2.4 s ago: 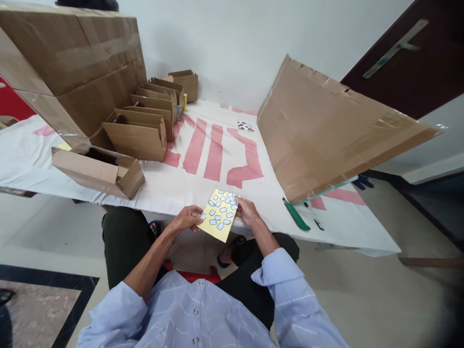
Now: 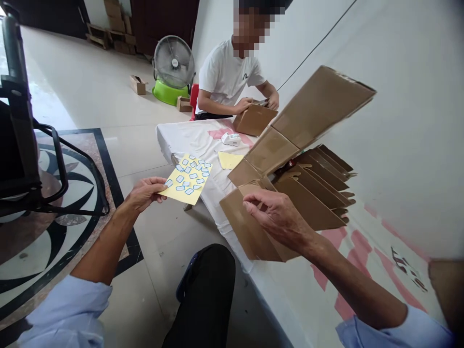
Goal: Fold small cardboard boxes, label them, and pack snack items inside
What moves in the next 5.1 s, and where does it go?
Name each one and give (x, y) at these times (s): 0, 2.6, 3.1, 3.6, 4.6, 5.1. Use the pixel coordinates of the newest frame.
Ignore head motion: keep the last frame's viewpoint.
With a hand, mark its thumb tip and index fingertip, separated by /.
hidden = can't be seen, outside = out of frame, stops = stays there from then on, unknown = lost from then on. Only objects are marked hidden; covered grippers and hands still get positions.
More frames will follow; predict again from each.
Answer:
yellow sheet covered with blue-edged labels: (187, 179) (230, 156) stops
mostly bare yellow backing sheet: (230, 160) (230, 160) (232, 163) (227, 158) (345, 345) (362, 327)
left hand: (170, 188)/(168, 183) (225, 163)/(223, 155) (231, 161)/(227, 158) (220, 161)/(213, 160) (229, 217)/(224, 217) (215, 174)/(213, 172)

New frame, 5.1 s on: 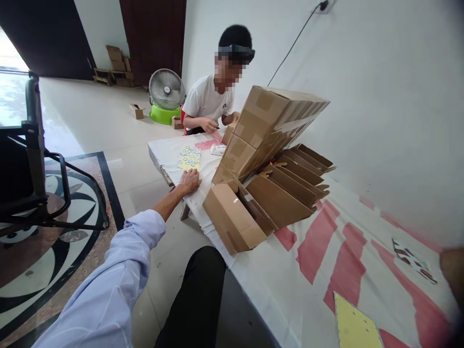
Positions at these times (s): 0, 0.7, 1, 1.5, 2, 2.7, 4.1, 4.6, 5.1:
mostly bare yellow backing sheet: (355, 327) (355, 327) (355, 327) (355, 327) (355, 327) (355, 327) (355, 327) outside outside
left hand: (201, 180)/(199, 178) (207, 187)/(205, 186) (208, 189)/(207, 189) (209, 190)/(208, 189) (211, 188)/(211, 188) (214, 188)/(214, 189) (193, 201)/(189, 200) (197, 205)/(190, 204) unknown

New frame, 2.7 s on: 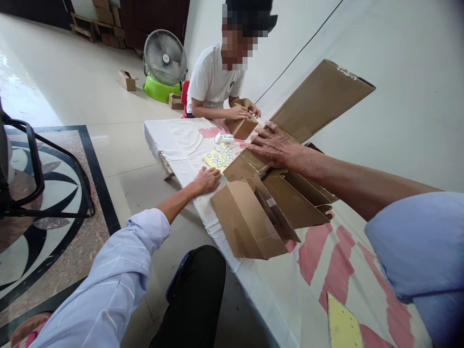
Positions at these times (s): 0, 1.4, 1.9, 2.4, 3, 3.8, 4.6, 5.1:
mostly bare yellow backing sheet: (344, 325) (344, 325) outside outside outside outside outside outside
small blue-edged white label: hidden hidden hidden hidden outside outside outside (343, 338)
left hand: (218, 182)/(218, 183) (196, 195)/(192, 194) (203, 202)/(194, 200) unknown
right hand: (263, 156)/(247, 149) outside outside outside outside outside outside (348, 345)/(336, 342)

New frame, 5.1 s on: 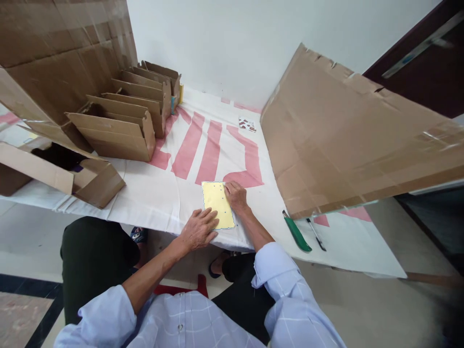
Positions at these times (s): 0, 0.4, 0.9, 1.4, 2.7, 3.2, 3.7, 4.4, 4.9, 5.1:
small blue-edged white label: (225, 185) hidden hidden hidden (241, 195) (234, 198) stops
right hand: (226, 186)/(222, 190) (224, 188)/(219, 189) (224, 191)/(219, 187) (225, 189)/(220, 187) (246, 198)/(244, 192) (252, 198)/(249, 194) (229, 207)/(228, 206) (231, 199)/(229, 199) (238, 191)/(239, 199) (237, 192)/(237, 199)

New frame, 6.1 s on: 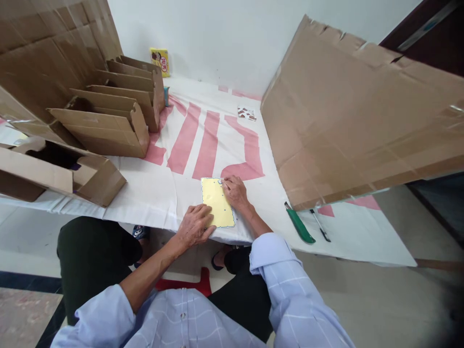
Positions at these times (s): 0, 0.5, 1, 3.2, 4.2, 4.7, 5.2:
mostly bare yellow backing sheet: (217, 202) (218, 203) (230, 208) (267, 286) stops
small open cardboard box: (69, 171) (69, 171) (69, 171) (94, 164) (181, 201) (186, 200) (186, 201)
purple snack packet: hidden hidden hidden hidden (180, 194) (183, 201) (184, 203)
small blue-edged white label: (220, 182) (223, 183) (272, 219) stops
left hand: (214, 226)/(213, 222) (213, 226)/(213, 222) (217, 228)/(219, 221) (30, 161)/(55, 166) (146, 202)/(154, 180) (152, 210)/(158, 180) (156, 215)/(160, 183)
right hand: (224, 183)/(219, 185) (223, 185)/(218, 184) (226, 206)/(223, 200) (106, 195)/(128, 151) (211, 206)/(208, 198) (190, 185)/(186, 171) (187, 170)/(187, 177)

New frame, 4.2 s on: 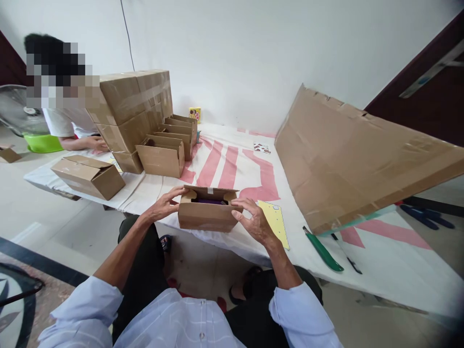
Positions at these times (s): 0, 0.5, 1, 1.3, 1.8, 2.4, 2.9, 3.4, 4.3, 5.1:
small open cardboard box: (207, 210) (210, 209) (210, 209) (210, 210) (211, 211) (211, 212) (212, 214) (215, 218) (212, 213) (218, 214)
purple snack packet: (209, 201) (210, 207) (211, 208) (211, 210) (211, 211) (213, 212) (213, 210) (215, 216) (212, 214) (222, 207)
left hand: (185, 204)/(190, 192) (188, 211)/(192, 192) (191, 214)/(193, 194) (191, 218)/(193, 196) (191, 218)/(193, 196) (193, 218)/(195, 197) (199, 217)/(203, 200) (189, 232)/(192, 196) (190, 223)/(180, 193) (194, 225)/(189, 188)
right hand: (231, 211)/(229, 205) (216, 196)/(214, 185) (215, 184)/(214, 189) (216, 184)/(217, 188) (225, 184)/(224, 189) (215, 191)/(216, 196) (214, 198)/(214, 197) (234, 230)/(240, 229) (217, 222)/(220, 214) (231, 196)/(227, 198)

